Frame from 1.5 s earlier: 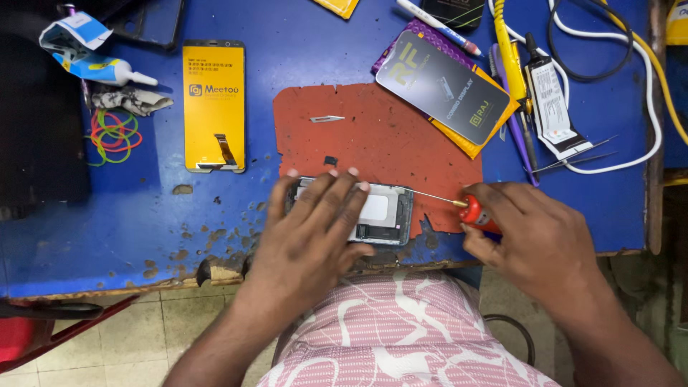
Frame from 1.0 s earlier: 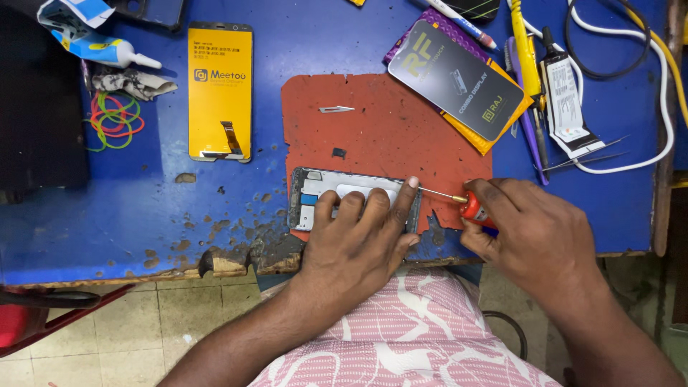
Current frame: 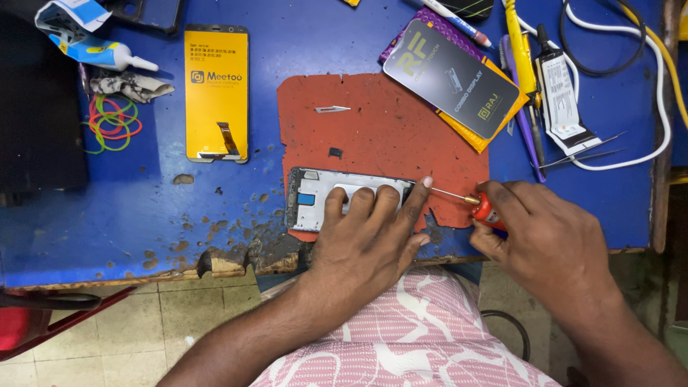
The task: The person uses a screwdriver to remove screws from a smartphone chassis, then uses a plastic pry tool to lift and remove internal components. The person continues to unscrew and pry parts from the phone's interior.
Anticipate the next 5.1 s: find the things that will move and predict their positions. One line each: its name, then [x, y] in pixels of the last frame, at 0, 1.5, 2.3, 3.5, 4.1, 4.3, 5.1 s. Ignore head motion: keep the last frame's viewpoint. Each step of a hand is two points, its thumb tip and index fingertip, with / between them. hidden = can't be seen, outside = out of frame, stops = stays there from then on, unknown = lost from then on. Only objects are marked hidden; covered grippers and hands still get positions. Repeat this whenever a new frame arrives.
red electric screwdriver tool: [495, 212] [502, 227] [499, 236] [491, 243] [491, 243] [490, 243] [496, 211]
left hand: [420, 242]/[421, 182] [418, 236]/[429, 182] [416, 235]/[437, 188] [421, 235]/[434, 186] [426, 234]/[436, 187] [426, 236]/[435, 187] [399, 243]/[403, 218]
right hand: [472, 234]/[486, 187] [478, 246]/[499, 197] [475, 250]/[500, 208] [467, 254]/[495, 215] [468, 252]/[495, 215] [468, 250]/[492, 213] [481, 231]/[490, 186]

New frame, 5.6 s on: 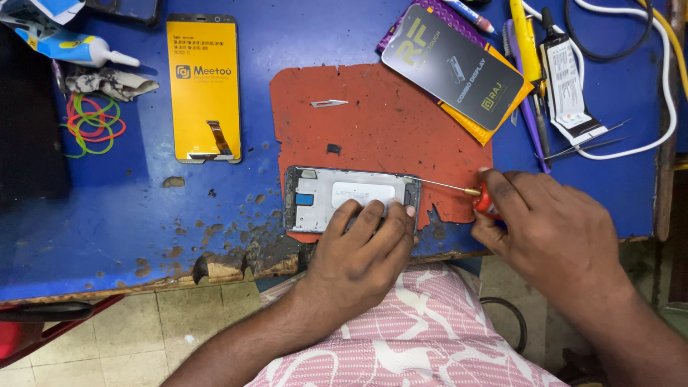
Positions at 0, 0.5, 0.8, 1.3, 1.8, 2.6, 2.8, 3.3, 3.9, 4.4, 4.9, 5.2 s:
smartphone chassis: [351, 201] [351, 203] [352, 204] [349, 202] [362, 193] [367, 186] [368, 189] [373, 183] [376, 194] [375, 187] stops
red electric screwdriver tool: [491, 201] [500, 192] [496, 198] [621, 115] [628, 119] [640, 80] stops
small metal scalpel blade: hidden hidden hidden hidden hidden [513, 177] [506, 200] [525, 206] [357, 135] [351, 131] [353, 129] [352, 136]
left hand: [405, 239]/[403, 217] [403, 240]/[405, 214] [405, 241]/[405, 216] [330, 238]/[320, 166] [351, 239]/[329, 175] [353, 239]/[333, 179] [351, 244]/[341, 184] [400, 273]/[367, 209] [377, 275]/[360, 193] [374, 266]/[359, 188] stops
right hand: [474, 223]/[488, 174] [480, 210]/[499, 166] [472, 216]/[487, 163] [600, 121]/[638, 95] [657, 130]/[658, 113] [487, 229]/[511, 194] [478, 259]/[504, 221] [530, 217]/[548, 223] [368, 137]/[365, 124] [362, 137]/[359, 127] stops

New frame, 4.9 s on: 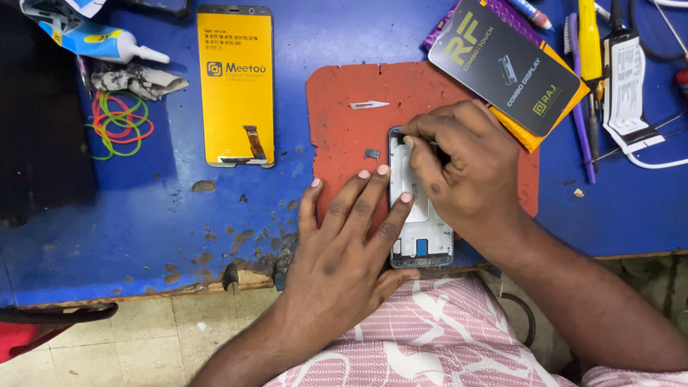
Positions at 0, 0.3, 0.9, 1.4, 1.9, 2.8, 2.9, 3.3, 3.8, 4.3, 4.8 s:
smartphone chassis: [421, 198] [421, 198] [421, 197] [420, 196] [421, 197] [421, 193] [423, 193] [423, 190] [424, 188] stops
small metal scalpel blade: [401, 134] [399, 142] [399, 132] [398, 142] [399, 155] [399, 159] [398, 182] [398, 182] [396, 201] [396, 212] [399, 198]
left hand: [413, 279]/[404, 198] [414, 278]/[403, 197] [416, 277]/[404, 197] [413, 276]/[402, 195] [414, 276]/[400, 194] [416, 276]/[383, 193] [415, 276]/[382, 194] [414, 272]/[381, 190] [413, 271]/[382, 186] stops
right hand: [413, 140]/[412, 132] [412, 144]/[408, 135] [412, 140]/[410, 130] [408, 148]/[409, 139] [410, 159]/[410, 149] [409, 164]/[409, 157] [406, 185]/[407, 175] [411, 189]/[410, 180] [410, 208]/[408, 198] [407, 222]/[408, 211] [413, 205]/[413, 194]

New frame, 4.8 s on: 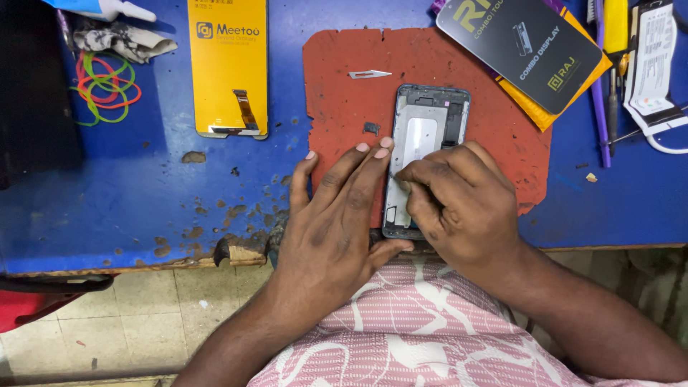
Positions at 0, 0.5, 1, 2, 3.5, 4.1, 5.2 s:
smartphone chassis: [425, 162] [426, 160] [426, 162] [427, 163] [429, 163] [429, 181] [438, 178]
small metal scalpel blade: [397, 177] [396, 172] [395, 186] [390, 221] [460, 204] [491, 182] [376, 186]
left hand: [409, 251]/[380, 158] [406, 251]/[379, 153] [404, 253]/[379, 151] [392, 249]/[380, 155] [374, 217]/[369, 153] [388, 233]/[419, 150] [381, 249]/[390, 230]
right hand: [411, 185]/[411, 172] [412, 182]/[411, 168] [410, 197]/[411, 183] [399, 232]/[401, 221] [470, 210]/[471, 199] [505, 189]/[508, 168] [388, 189]/[384, 176]

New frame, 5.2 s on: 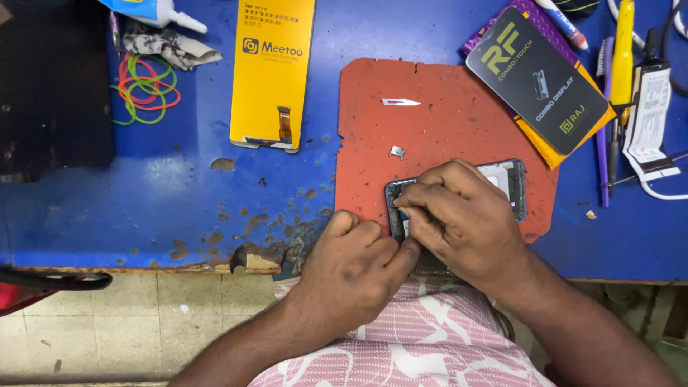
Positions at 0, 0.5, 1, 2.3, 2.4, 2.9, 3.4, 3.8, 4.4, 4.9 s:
small metal scalpel blade: [397, 205] [393, 202] [392, 195] [401, 199] [399, 199] [395, 185] [399, 184] [399, 178] stops
left hand: [396, 267]/[406, 249] [397, 268]/[399, 262] [401, 268]/[406, 256] [392, 253]/[416, 226] [394, 253]/[417, 228] [392, 258]/[411, 233] stops
right hand: [407, 209]/[405, 196] [400, 206]/[402, 190] [400, 203]/[403, 190] [415, 203]/[410, 191] [411, 204]/[410, 190] [402, 190]/[409, 179] [404, 190]/[414, 179] [407, 187]/[415, 176] [407, 182]/[414, 171] [405, 180]/[413, 172]

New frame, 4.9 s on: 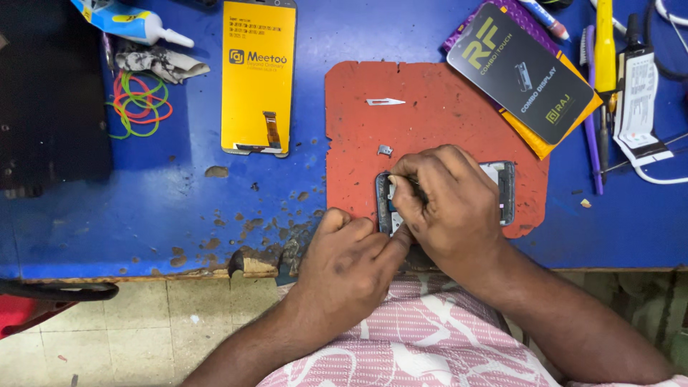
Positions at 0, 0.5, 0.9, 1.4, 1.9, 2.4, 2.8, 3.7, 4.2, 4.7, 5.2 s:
small metal scalpel blade: [388, 175] [390, 179] [391, 182] [393, 184] [392, 189] [392, 180] [388, 180] [387, 187] stops

